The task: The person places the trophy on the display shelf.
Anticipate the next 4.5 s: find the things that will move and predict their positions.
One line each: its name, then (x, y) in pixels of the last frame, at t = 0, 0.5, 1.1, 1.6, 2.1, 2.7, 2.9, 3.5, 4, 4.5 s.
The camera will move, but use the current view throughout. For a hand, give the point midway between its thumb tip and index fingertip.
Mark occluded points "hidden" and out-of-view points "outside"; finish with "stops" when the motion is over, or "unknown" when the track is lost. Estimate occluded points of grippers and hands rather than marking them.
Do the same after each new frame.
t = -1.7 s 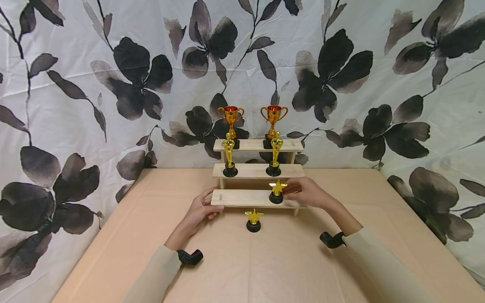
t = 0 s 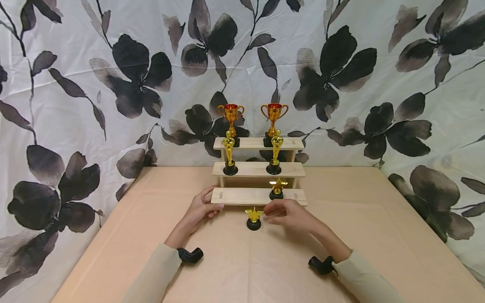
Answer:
gold star trophy with black base: (254, 219) (254, 219) (254, 219) (253, 218) (254, 219) (254, 219) (254, 219) (252, 216) (248, 210) (244, 206)
right hand: (271, 218) (264, 218) (257, 218) (257, 220) (260, 221) (260, 221) (260, 221) (262, 217) (256, 213) (253, 208)

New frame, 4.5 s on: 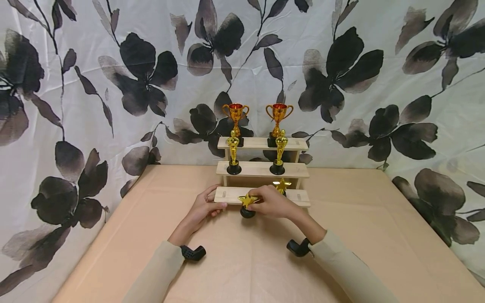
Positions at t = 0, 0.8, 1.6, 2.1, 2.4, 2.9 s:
gold star trophy with black base: (248, 205) (240, 193) (235, 192) stops
right hand: (257, 208) (248, 196) (239, 191) (240, 190) (243, 193) (251, 198)

